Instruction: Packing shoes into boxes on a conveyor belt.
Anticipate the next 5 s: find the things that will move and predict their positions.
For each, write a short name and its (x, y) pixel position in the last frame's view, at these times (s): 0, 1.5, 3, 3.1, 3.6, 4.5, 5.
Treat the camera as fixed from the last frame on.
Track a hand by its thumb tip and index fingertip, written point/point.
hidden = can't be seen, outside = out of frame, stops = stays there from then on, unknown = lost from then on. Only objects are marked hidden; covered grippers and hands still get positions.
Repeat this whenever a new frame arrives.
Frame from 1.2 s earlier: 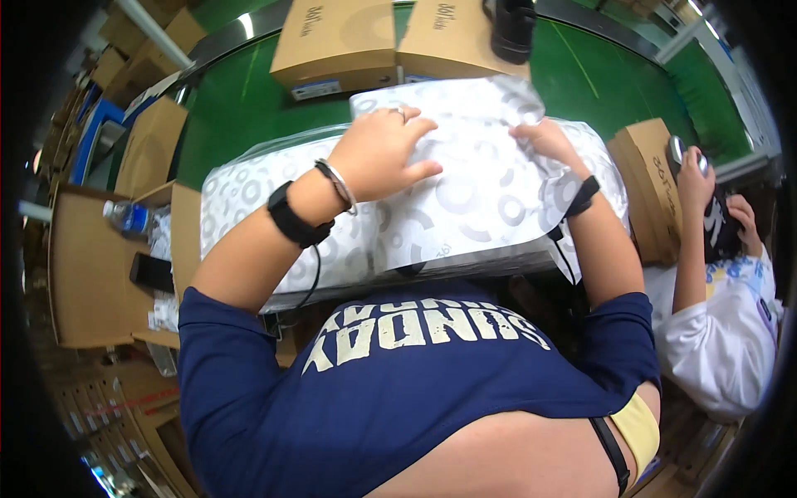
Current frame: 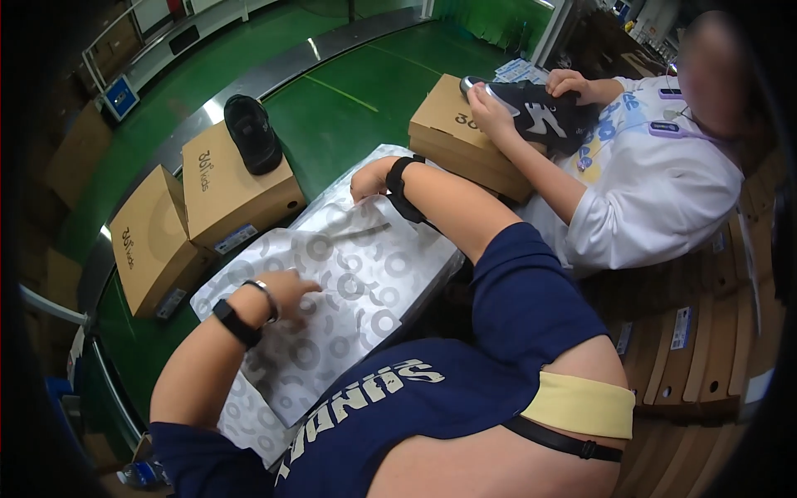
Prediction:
patterned white tissue sheet: (326, 299) (321, 295) (319, 263) (263, 346) (288, 311) (300, 311) (288, 307)
black sneaker with grey stripes: (253, 133) (331, 198) (305, 321) (305, 321) (305, 321) hidden hidden
brown cardboard shoe box: (239, 189) (239, 189) (239, 189) (239, 189) (239, 189) (239, 189) (208, 192)
left hand: (302, 325)/(316, 288) (345, 293)/(353, 232) (241, 215)/(269, 220) (185, 194)/(240, 204) (251, 309)/(220, 268) (240, 272)/(237, 255) (205, 266)/(189, 259)
right hand: (359, 205)/(361, 208) (381, 157)/(371, 150) (309, 133)/(304, 120) (180, 227)/(160, 210) (294, 218)/(289, 199) (375, 306)/(376, 301) (318, 212)/(315, 187)

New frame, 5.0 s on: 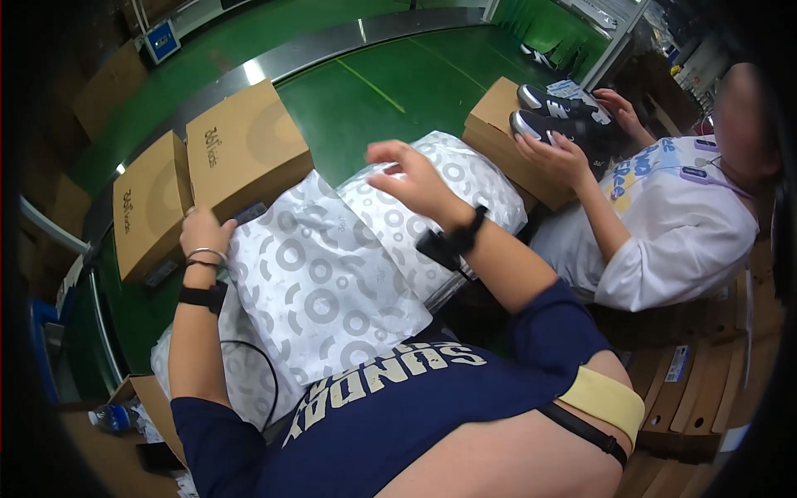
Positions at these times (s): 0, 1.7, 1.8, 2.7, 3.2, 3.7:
patterned white tissue sheet: (318, 280) (217, 151) (220, 150) (209, 184) (209, 184) hidden
black sneaker with grey stripes: hidden (267, 172) (266, 169) (250, 187) (245, 194) hidden
black sneaker: hidden (173, 220) (179, 213) (198, 243) (198, 243) hidden
brown cardboard shoe box: (247, 149) (291, 109) (291, 109) (241, 181) (231, 188) (234, 172)
left hand: (228, 224)/(212, 215) (173, 158)/(192, 158) (177, 152)/(193, 154) (169, 420)/(161, 422) (97, 355)/(91, 343) (185, 215)/(183, 215)
right hand: (366, 190)/(366, 165) (275, 111)/(267, 128) (269, 110)/(264, 125) (286, 212)/(266, 189) (319, 203)/(318, 194) (294, 199)/(269, 172)

